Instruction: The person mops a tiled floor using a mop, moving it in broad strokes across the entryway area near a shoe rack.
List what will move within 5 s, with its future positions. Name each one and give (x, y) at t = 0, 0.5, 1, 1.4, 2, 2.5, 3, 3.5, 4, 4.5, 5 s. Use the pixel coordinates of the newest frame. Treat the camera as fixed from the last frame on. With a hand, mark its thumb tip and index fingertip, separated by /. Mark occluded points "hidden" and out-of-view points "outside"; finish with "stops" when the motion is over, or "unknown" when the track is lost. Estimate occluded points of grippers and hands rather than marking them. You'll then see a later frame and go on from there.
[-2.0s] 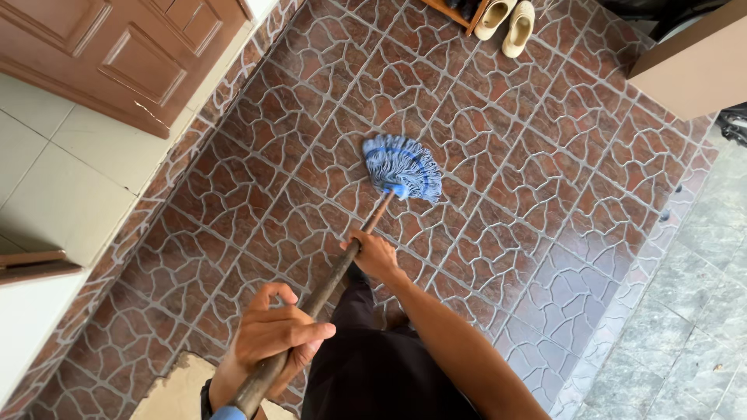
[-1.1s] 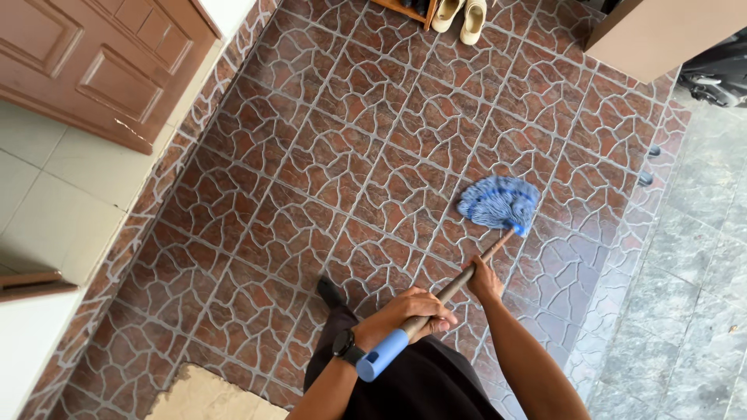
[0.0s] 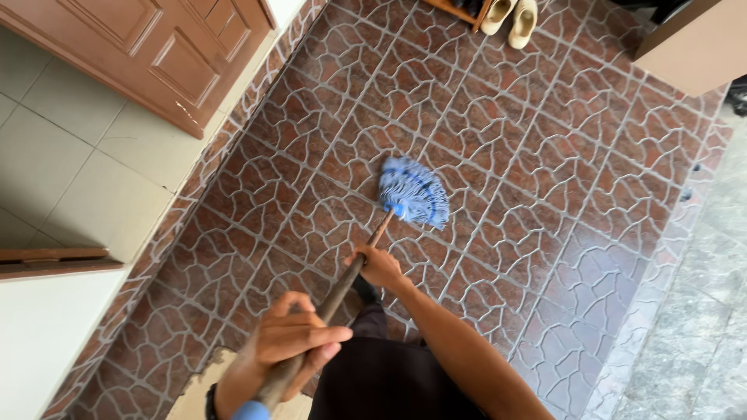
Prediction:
blue string mop with wooden handle: (372, 241) (492, 298) (548, 343) (470, 337) (337, 343) (437, 402) outside outside outside outside outside
left hand: (338, 342)/(346, 334) outside outside outside outside outside outside outside outside outside outside
right hand: (349, 263)/(356, 261) (463, 306)/(455, 298) (508, 338)/(510, 328) (441, 324)/(447, 319) (326, 334)/(336, 331) (407, 380)/(415, 374) outside/(492, 408) (417, 407)/(421, 402) (322, 395)/(325, 385) outside outside

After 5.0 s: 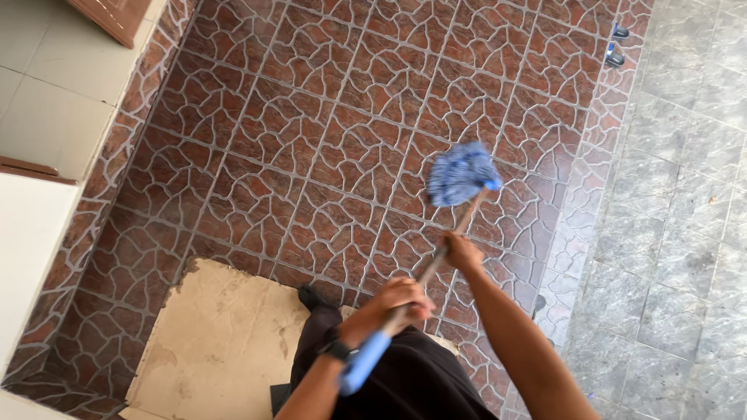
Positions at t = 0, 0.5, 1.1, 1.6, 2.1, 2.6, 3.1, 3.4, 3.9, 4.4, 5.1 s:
blue string mop with wooden handle: (460, 228) (429, 258) (252, 241) (294, 290) (444, 313) (426, 334) (261, 302) (168, 312) (255, 357) (412, 375) (308, 379)
left hand: (430, 318)/(425, 311) (375, 334)/(375, 330) (178, 369)/(188, 362) outside (395, 406)/(402, 400) (366, 417)/(372, 413) outside outside outside outside outside
right hand: (444, 249)/(443, 236) (408, 263)/(414, 250) (266, 257)/(267, 248) (284, 301)/(296, 295) (429, 316)/(425, 304) (414, 327)/(415, 320) (277, 301)/(280, 295) (192, 311)/(203, 306) (258, 348)/(265, 341) (395, 365)/(402, 347) (315, 352)/(319, 344)

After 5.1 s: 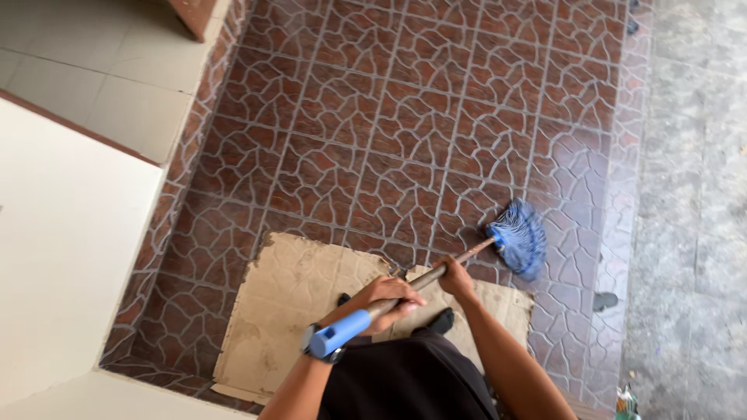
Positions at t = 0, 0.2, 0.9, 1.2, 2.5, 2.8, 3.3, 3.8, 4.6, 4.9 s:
blue string mop with wooden handle: (461, 258) (414, 248) (310, 289) (396, 272) (396, 260) (305, 241) (294, 232) (395, 186) (344, 181) (247, 153)
left hand: (414, 310)/(421, 306) (359, 312)/(367, 308) (227, 399)/(237, 381) (341, 365)/(347, 353) (333, 331)/(341, 328) (240, 343)/(247, 337) (224, 330)/(229, 322) (337, 245)/(342, 237) (244, 205)/(249, 197) (124, 189)/(128, 179)
right hand: (435, 266)/(437, 258) (395, 258)/(397, 251) (293, 312)/(300, 304) (377, 294)/(373, 285) (371, 268)/(378, 267) (297, 261)/(303, 260) (291, 263)/(294, 257) (386, 218)/(386, 213) (345, 218)/(347, 212) (270, 195)/(269, 189)

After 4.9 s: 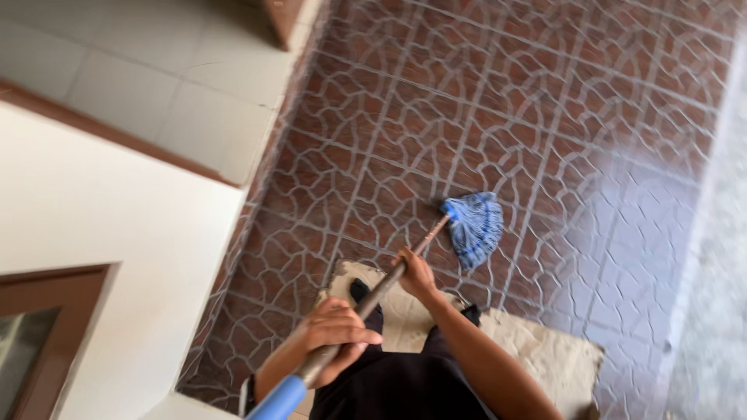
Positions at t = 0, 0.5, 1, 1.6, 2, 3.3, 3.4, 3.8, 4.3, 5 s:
blue string mop with wooden handle: (418, 249) (274, 235) (322, 275) (434, 318) (360, 298) (334, 324) (369, 319) (466, 322) (413, 257) (220, 162)
left hand: (365, 346)/(376, 341) (264, 382)/(274, 365) (286, 417)/(294, 416) (350, 401)/(354, 402) (258, 373)/(263, 375) outside outside (402, 416)/(412, 405) (330, 299)/(341, 299) (156, 263)/(160, 255)
right hand: (398, 264)/(398, 258) (275, 257)/(281, 251) (305, 289)/(313, 282) (409, 311)/(419, 313) (349, 290)/(358, 294) (322, 324)/(319, 315) (346, 314)/(352, 312) (434, 310)/(436, 308) (388, 256)/(395, 262) (230, 193)/(243, 192)

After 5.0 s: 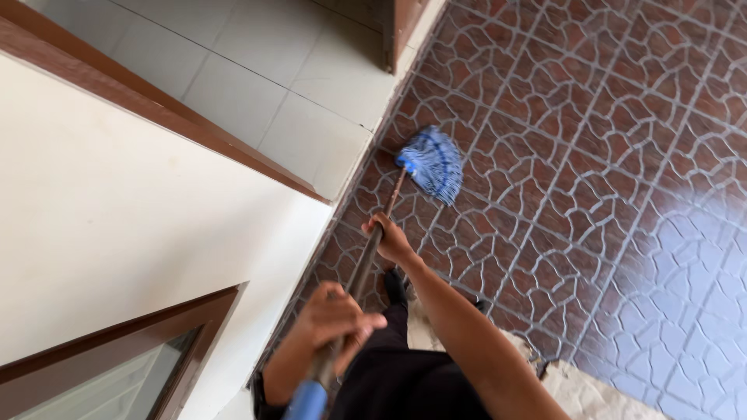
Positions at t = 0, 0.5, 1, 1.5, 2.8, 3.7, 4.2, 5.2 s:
blue string mop with wooden handle: (386, 211) (435, 228) (605, 241) (621, 244) (486, 115) (667, 171) (583, 81) (582, 15)
left hand: (375, 331)/(384, 327) (403, 325)/(404, 316) (575, 297)/(583, 294) (602, 264)/(615, 265) (488, 149)/(493, 126) (664, 176)/(678, 170) (598, 61)/(614, 54) outside
right hand: (364, 227)/(372, 226) (401, 250)/(403, 243) (546, 251)/(543, 245) (553, 255)/(557, 250) (446, 159)/(438, 153) (594, 199)/(599, 196) (519, 129)/(525, 130) (516, 84)/(513, 84)

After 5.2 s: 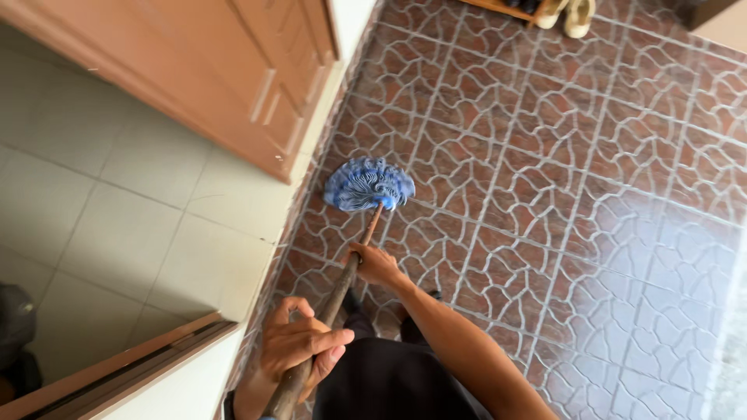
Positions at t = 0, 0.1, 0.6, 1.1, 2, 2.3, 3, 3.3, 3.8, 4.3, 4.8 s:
blue string mop with wooden handle: (364, 240) (396, 236) (501, 239) (474, 220) (321, 148) (364, 153) (538, 155) (530, 162) (449, 89) (350, 61) (449, 59)
left hand: (344, 338)/(349, 333) (379, 332)/(383, 329) (466, 301)/(472, 293) (421, 237)/(432, 235) (299, 204)/(309, 189) (346, 202)/(356, 188) (515, 189)/(518, 186) (497, 157)/(503, 156) (408, 88)/(420, 82) (362, 85)/(372, 66) (461, 81)/(469, 64)
right hand: (348, 261)/(348, 257) (374, 257)/(373, 253) (465, 253)/(468, 248) (443, 238)/(447, 234) (306, 189)/(312, 188) (343, 192)/(344, 189) (494, 185)/(498, 184) (488, 190)/(494, 189) (416, 135)/(422, 135) (331, 123)/(336, 120) (412, 114)/(416, 115)

